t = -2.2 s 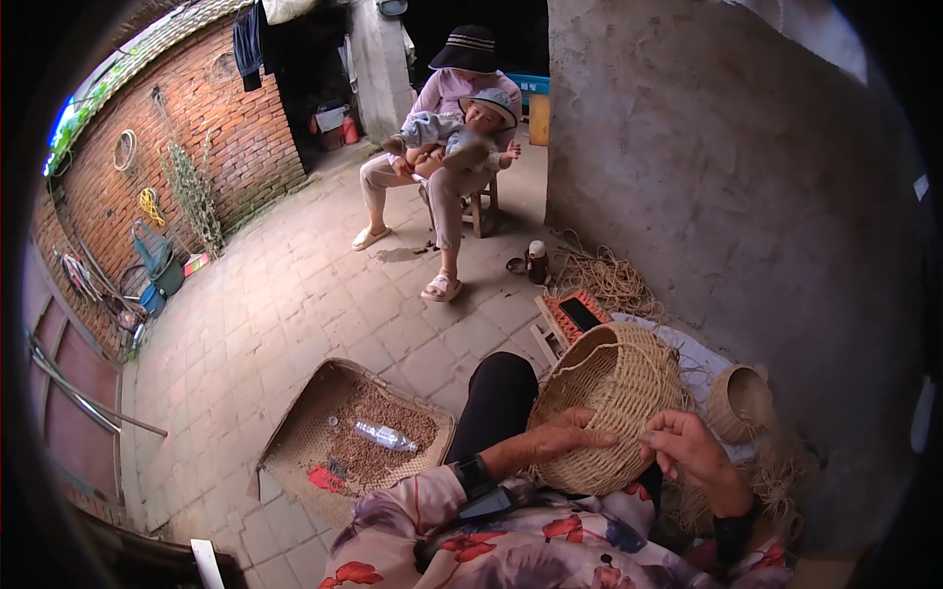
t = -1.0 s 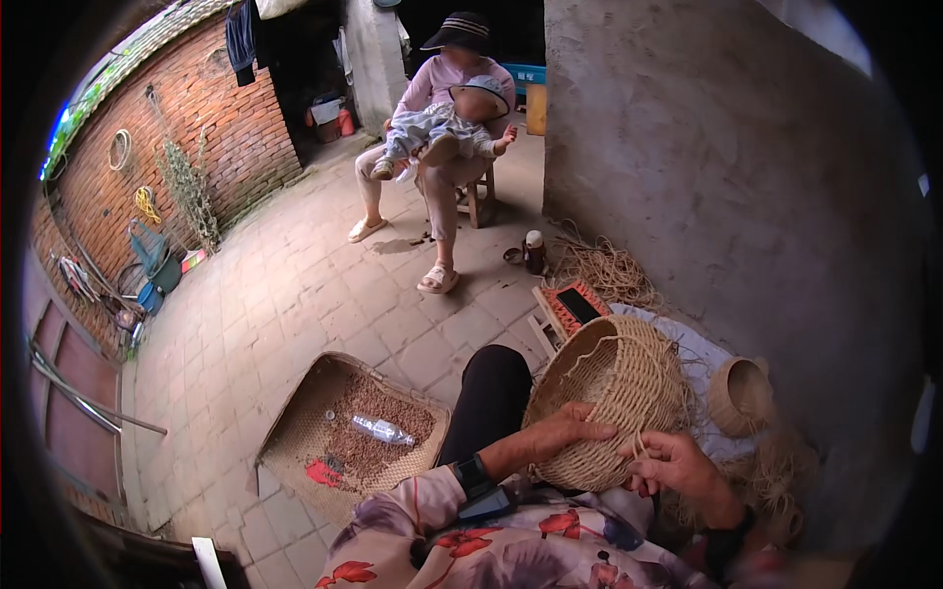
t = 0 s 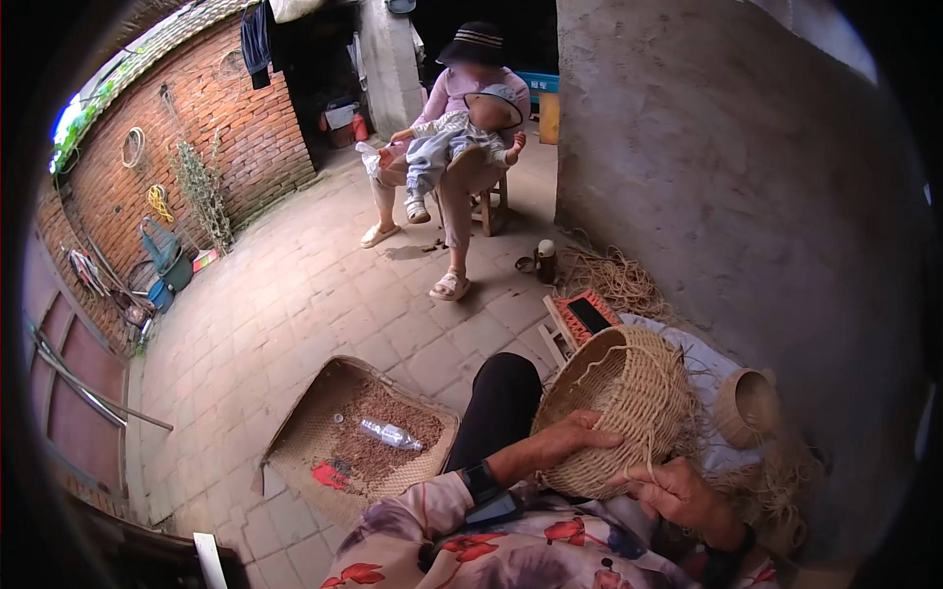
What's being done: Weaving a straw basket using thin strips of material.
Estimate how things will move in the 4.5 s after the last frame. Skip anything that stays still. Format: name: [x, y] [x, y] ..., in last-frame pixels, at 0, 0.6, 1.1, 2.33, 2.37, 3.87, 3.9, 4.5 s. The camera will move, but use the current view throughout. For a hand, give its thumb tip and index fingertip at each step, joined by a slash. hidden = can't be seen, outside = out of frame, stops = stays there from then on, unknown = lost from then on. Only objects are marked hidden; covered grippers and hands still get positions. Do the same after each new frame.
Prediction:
large woven straw basket: [614, 411] [615, 411] [614, 409] [571, 403] [572, 404] [584, 399] stops
bunch of thin straw strips: [648, 459] [656, 446] [608, 449] [741, 391] [743, 393] [616, 403] [616, 403] [616, 396]
left hand: [617, 440]/[629, 436] [615, 439]/[630, 433] [610, 435]/[627, 432] [553, 401]/[575, 386] [551, 400]/[575, 387] [561, 396]/[593, 393] stops
right hand: [633, 493]/[615, 484] [649, 470]/[632, 477] [608, 476]/[569, 454] [797, 374]/[782, 382] [773, 394]/[769, 400] [603, 397]/[612, 396] [602, 396]/[611, 395] [607, 397]/[617, 388]

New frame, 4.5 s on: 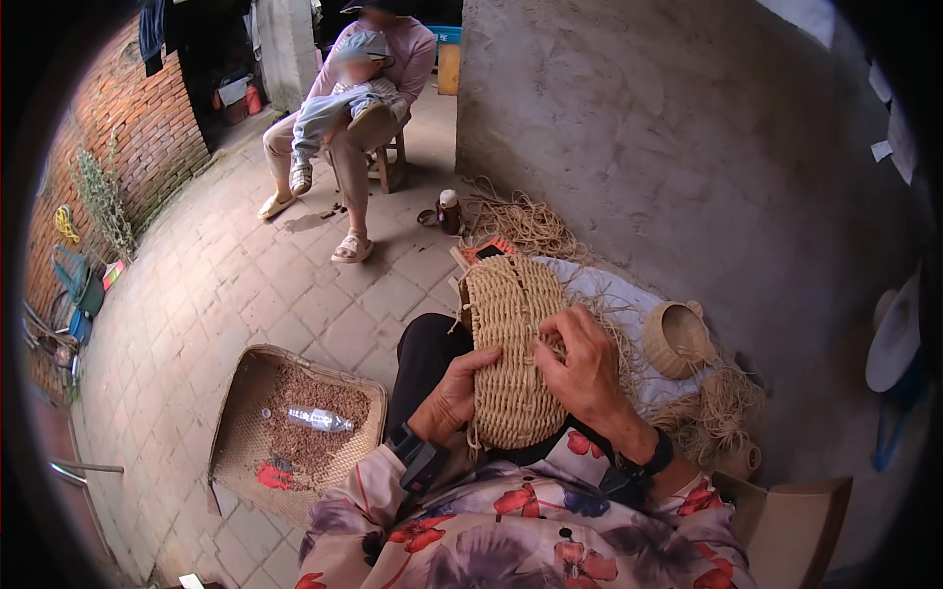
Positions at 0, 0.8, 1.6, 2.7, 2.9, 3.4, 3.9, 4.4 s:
large woven straw basket: [516, 350] [517, 349] [515, 348] [525, 343] [523, 345] [528, 348] [539, 383] [518, 399]
bunch of thin straw strips: [551, 343] [544, 326] hidden [599, 283] [602, 306] [648, 299] [642, 356] [609, 368]
left hand: [491, 349]/[523, 339] [499, 351]/[534, 341] [502, 352]/[538, 345] [510, 383]/[526, 365] [510, 391]/[523, 370] [522, 354]/[534, 353] [527, 368]/[535, 378] [536, 373]/[531, 383]
right hand: [541, 346]/[551, 335] [553, 336]/[537, 322] [549, 339]/[546, 334] [606, 215]/[580, 235] [635, 233]/[587, 237] [681, 280]/[704, 253] [689, 323]/[717, 299] [611, 389]/[616, 381]

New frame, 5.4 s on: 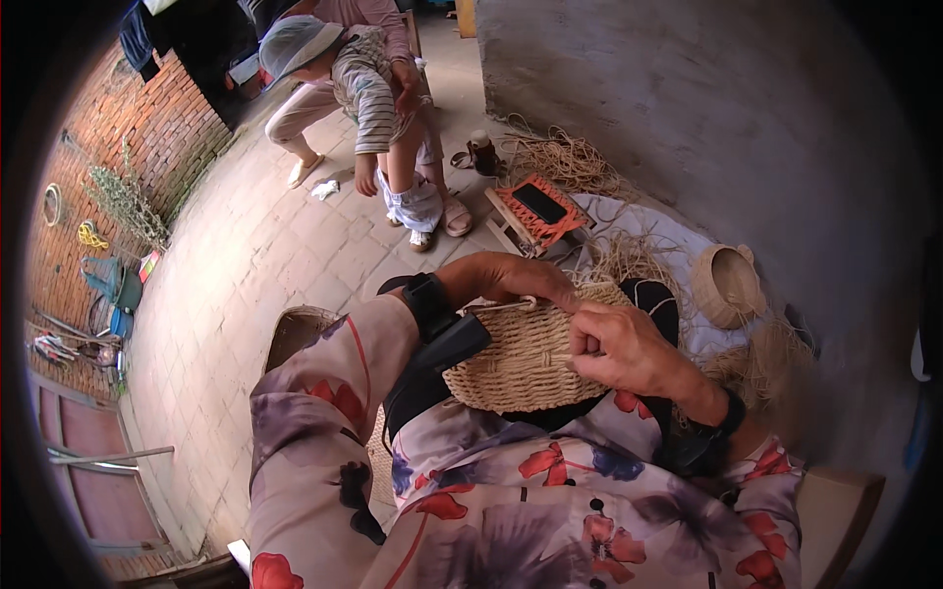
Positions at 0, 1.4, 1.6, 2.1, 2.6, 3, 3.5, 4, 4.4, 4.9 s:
large woven straw basket: [533, 350] [540, 339] [532, 341] [537, 337] [539, 333] [537, 329] [543, 329] [530, 339] [511, 357] [529, 340]
bunch of thin straw strips: [567, 358] [700, 306] [717, 315] [655, 333] [645, 337] [633, 346] [624, 338] [509, 313] [528, 343] [274, 341]
left hand: [577, 301]/[568, 307] [490, 307]/[487, 306] [496, 300]/[492, 310] [495, 319]/[489, 308] [512, 352]/[520, 334] [523, 332]/[519, 323] [508, 338]/[494, 325] [464, 298]/[470, 277] [506, 339]/[534, 311] [153, 311]/[158, 282]
right hand: [577, 361]/[586, 348] [825, 212]/[799, 245] [861, 233]/[846, 237] [745, 327]/[748, 301] [659, 358]/[658, 341] [643, 377]/[640, 358] [643, 355]/[639, 342] [550, 330]/[544, 309] [548, 346]/[548, 336] [611, 297]/[611, 280]

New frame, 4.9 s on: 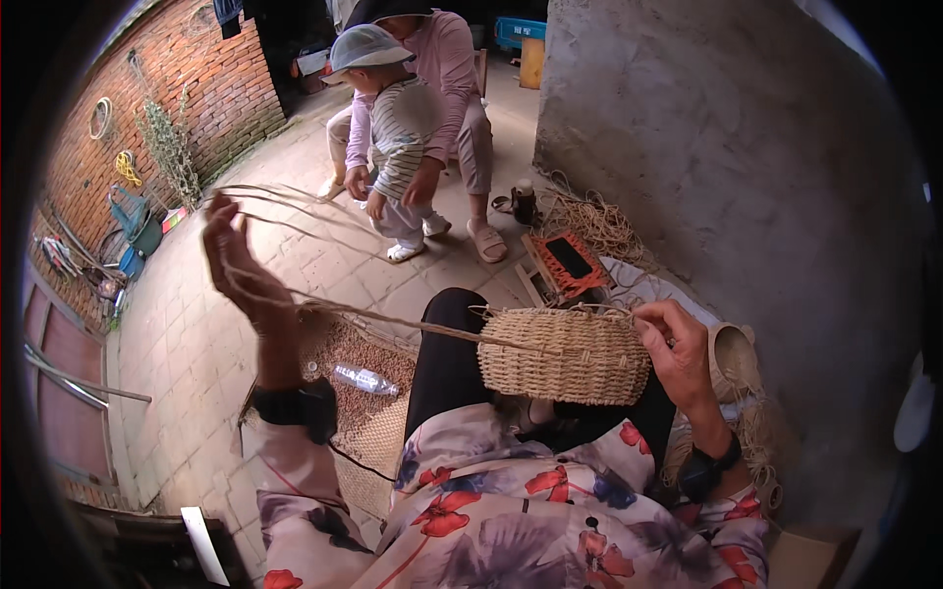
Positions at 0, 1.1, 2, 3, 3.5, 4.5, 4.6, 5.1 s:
large woven straw basket: [564, 353] [564, 352] [565, 349] [567, 352] [571, 354] [546, 351] stops
bunch of thin straw strips: [332, 306] [442, 357] [446, 357] [441, 360] [431, 360] stops
left hand: [221, 238]/[234, 214] [542, 359]/[539, 352] [551, 355]/[550, 352] [550, 352]/[556, 341] [543, 350]/[542, 340] [549, 356]/[548, 342] stops
right hand: [637, 328]/[638, 314] [584, 363]/[584, 357] [579, 362]/[581, 357] [567, 348]/[575, 347] [585, 350]/[588, 344] [563, 355]/[564, 346] [564, 360]/[565, 347] [571, 352]/[572, 346]

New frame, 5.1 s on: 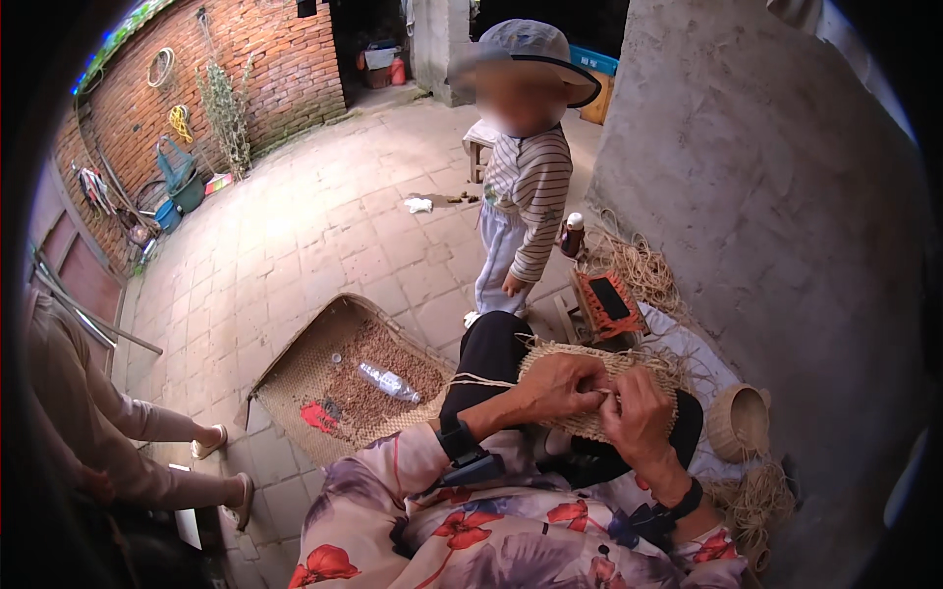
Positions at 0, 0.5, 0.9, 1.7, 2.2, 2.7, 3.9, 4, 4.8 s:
bunch of thin straw strips: [480, 381] [679, 386] [682, 437] [686, 444] [681, 443] [680, 442] [688, 406] [687, 406] [672, 387]
left hand: [597, 397]/[592, 385] [597, 403]/[595, 389] [579, 343]/[571, 340] [642, 390]/[637, 390] [556, 310]/[551, 313] [566, 377]/[572, 370] [566, 375]/[564, 361] [567, 376]/[567, 360] [575, 368]/[576, 355]
right hand: [616, 394]/[620, 388] [763, 356]/[770, 350] [799, 459]/[805, 459] [717, 452]/[709, 461] [703, 455]/[705, 451] [694, 451]/[694, 447] [690, 403]/[686, 401] [689, 402]/[685, 401] [670, 390]/[669, 383]

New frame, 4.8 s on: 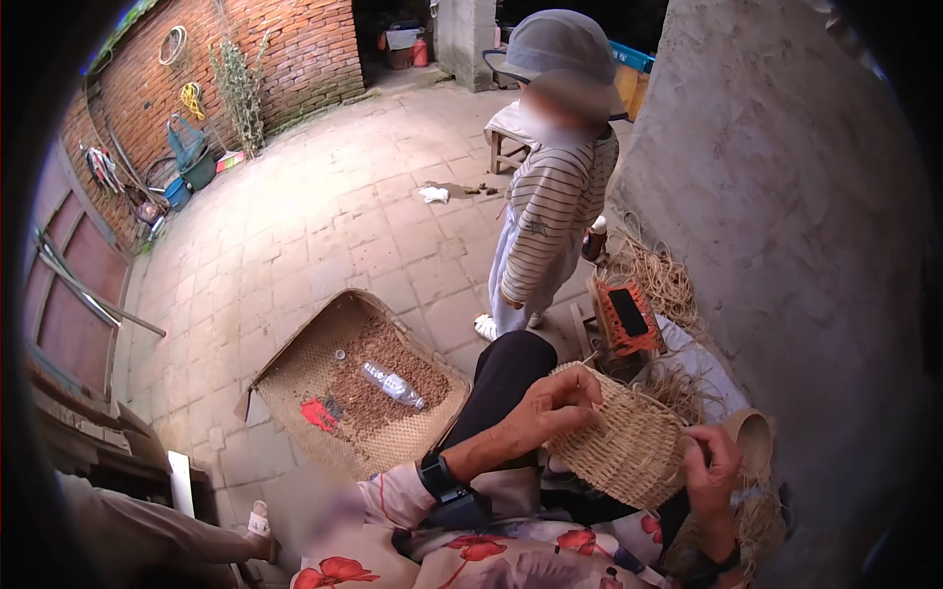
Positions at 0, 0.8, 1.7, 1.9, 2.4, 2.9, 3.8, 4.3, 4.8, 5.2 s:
bunch of thin straw strips: [690, 440] hidden [556, 488] [537, 444] [553, 546] [386, 335] [436, 419] [455, 406] stops
left hand: [587, 416]/[591, 401] [596, 421]/[606, 423] [600, 456]/[613, 445] [585, 399]/[576, 430] [609, 447]/[622, 429] [286, 291]/[278, 280] [569, 414]/[569, 406] [570, 419]/[568, 413] [581, 423]/[590, 413] [586, 425]/[590, 414]
right hand: [687, 444]/[686, 435] [574, 450]/[568, 444] [566, 467]/[561, 448] [593, 443]/[596, 416] [554, 501]/[557, 482] [687, 437]/[688, 426] [652, 450]/[652, 438] [649, 450]/[650, 440] [617, 434]/[621, 427] [624, 432]/[625, 426]

